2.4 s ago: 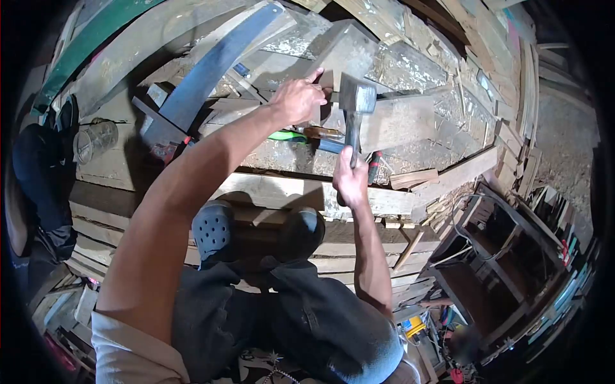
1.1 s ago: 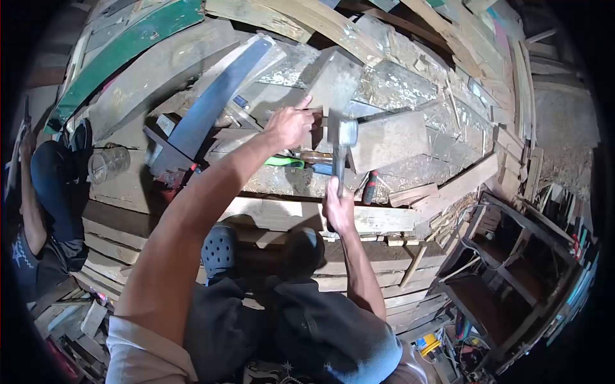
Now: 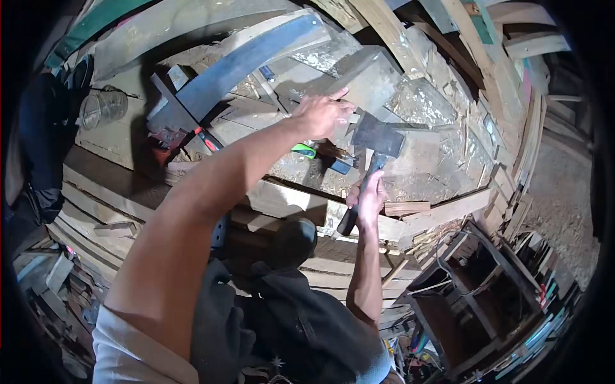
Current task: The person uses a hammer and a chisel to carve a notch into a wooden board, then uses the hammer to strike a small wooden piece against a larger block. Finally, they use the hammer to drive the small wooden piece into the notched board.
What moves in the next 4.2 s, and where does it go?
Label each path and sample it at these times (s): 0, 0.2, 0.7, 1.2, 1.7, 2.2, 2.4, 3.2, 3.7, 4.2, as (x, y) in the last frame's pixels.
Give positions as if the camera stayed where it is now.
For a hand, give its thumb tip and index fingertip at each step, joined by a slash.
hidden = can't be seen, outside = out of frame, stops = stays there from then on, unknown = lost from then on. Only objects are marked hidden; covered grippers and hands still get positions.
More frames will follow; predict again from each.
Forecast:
steel hatchet with dark handle: (375, 154) (375, 151) (375, 140) (375, 135) (378, 123) (372, 145) (376, 141) (367, 162) (369, 149) (368, 145)
left hand: (337, 119)/(346, 112) (338, 123)/(347, 114) (334, 118)/(346, 113) (334, 121)/(345, 117) (336, 119)/(346, 115) (333, 121)/(344, 116) (334, 119)/(350, 114) (334, 127)/(346, 118) (328, 114)/(338, 113) (326, 113)/(343, 110)
right hand: (375, 169)/(364, 182) (371, 167)/(361, 185) (366, 157)/(363, 165) (363, 154)/(363, 158) (363, 140)/(365, 145) (358, 160)/(363, 159) (366, 159)/(360, 173) (352, 181)/(344, 189) (358, 166)/(349, 177) (355, 161)/(348, 171)

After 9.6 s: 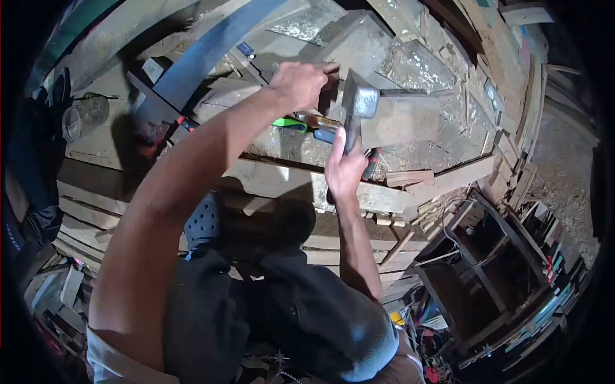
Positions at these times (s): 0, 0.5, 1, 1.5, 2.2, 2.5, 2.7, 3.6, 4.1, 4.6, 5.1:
steel hatchet with dark handle: (357, 113) (359, 90) (379, 99) (373, 162) (370, 220) (385, 197) (358, 173) (369, 128) (361, 114) (356, 105) (359, 98)
small wooden stick: (336, 84) (335, 88) (339, 89) (339, 91) (334, 88) (333, 87) (333, 86) (332, 81) (328, 80) (323, 78) (318, 72)
left hand: (314, 90)/(325, 86) (311, 86)/(330, 85) (318, 85)/(336, 84) (320, 85)/(339, 85) (321, 83)/(335, 81) (331, 86)/(340, 75) (328, 85)/(340, 72) (313, 91)/(322, 75) (317, 88)/(326, 75) (317, 89)/(324, 74) (318, 89)/(318, 83)
right hand: (342, 132)/(342, 137) (348, 107)/(350, 110) (363, 120)/(355, 134) (356, 162)/(362, 161) (358, 222)/(359, 225) (365, 204)/(372, 210) (338, 182)/(346, 187) (357, 126)/(352, 144) (346, 110)/(345, 131) (340, 109)/(343, 129) (341, 104)/(350, 127)

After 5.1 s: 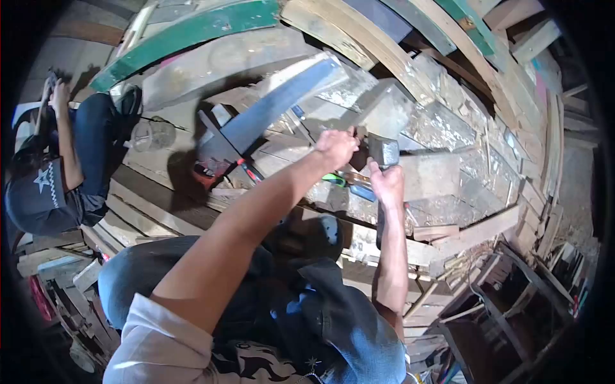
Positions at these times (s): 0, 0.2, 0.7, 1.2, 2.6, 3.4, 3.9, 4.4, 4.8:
steel hatchet with dark handle: (383, 156) (380, 160) (381, 164) (382, 159) (378, 166) (379, 168) (380, 170) (385, 195) (387, 240)
small wooden stick: (354, 134) (354, 132) (356, 133) (356, 134) (345, 117) stops
left hand: (353, 149)/(353, 144) (348, 149)/(348, 148) (355, 148)/(353, 144) (349, 150)/(348, 152) (219, 147)/(219, 138) (266, 227)/(272, 213) (263, 222)/(271, 214) (275, 202)/(280, 194) (310, 177)/(312, 171)
right hand: (370, 160)/(377, 179) (366, 162)/(374, 181) (370, 171)/(374, 174) (370, 169)/(374, 171) (368, 173)/(373, 178) (368, 174)/(371, 175) (368, 176)/(371, 177) (373, 201)/(378, 197) (377, 243)/(375, 249)

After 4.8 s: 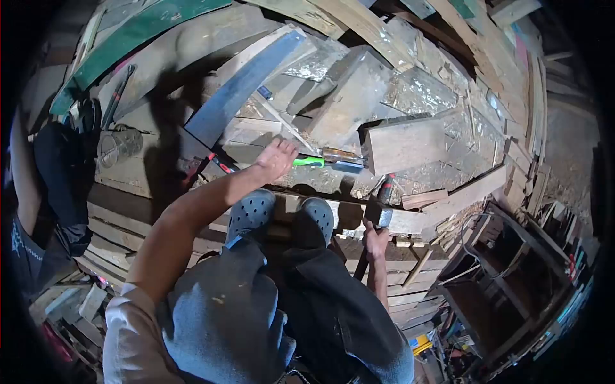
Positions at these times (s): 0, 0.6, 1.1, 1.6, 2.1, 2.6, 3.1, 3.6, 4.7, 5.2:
steel hatchet with dark handle: (377, 215) (363, 211) (364, 211) (362, 211) (363, 214) (361, 211) (408, 174) (360, 172) (455, 166) (530, 264)
green-handled scraper: (317, 162) (294, 184) (186, 176) (149, 156) (134, 162) hidden hidden hidden hidden hidden
left hand: (287, 161)/(289, 154) (256, 197)/(261, 186) (152, 193)/(146, 181) (119, 180)/(110, 165) (111, 180)/(102, 165) (200, 162)/(197, 146) (285, 235)/(289, 228) (282, 229)/(287, 222) stops
right hand: (367, 220)/(366, 226) (350, 217)/(351, 224) (351, 216)/(352, 226) (351, 217)/(354, 227) (352, 216)/(356, 229) (349, 216)/(353, 225) (381, 182)/(377, 190) (355, 190)/(359, 180) (411, 180)/(410, 183) (483, 212)/(488, 218)

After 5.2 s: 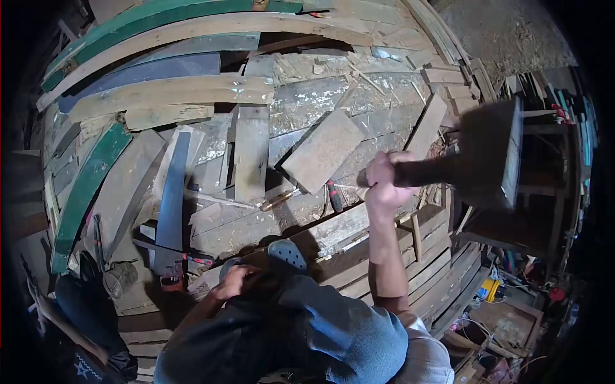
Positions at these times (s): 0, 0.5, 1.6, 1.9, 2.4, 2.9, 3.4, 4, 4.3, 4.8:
steel hatchet with dark handle: (471, 161) (330, 181) (336, 202) (262, 201) (277, 185) (262, 200) (269, 203) (295, 211) stops
right hand: (375, 162)/(381, 163) (308, 215)/(311, 221) (293, 217)/(298, 216) (274, 245)/(281, 245) (277, 224)/(279, 210) (273, 244)/(281, 243) (273, 241)/(281, 240) (293, 240)/(299, 246) (290, 240)/(297, 245) (289, 241)/(297, 241)

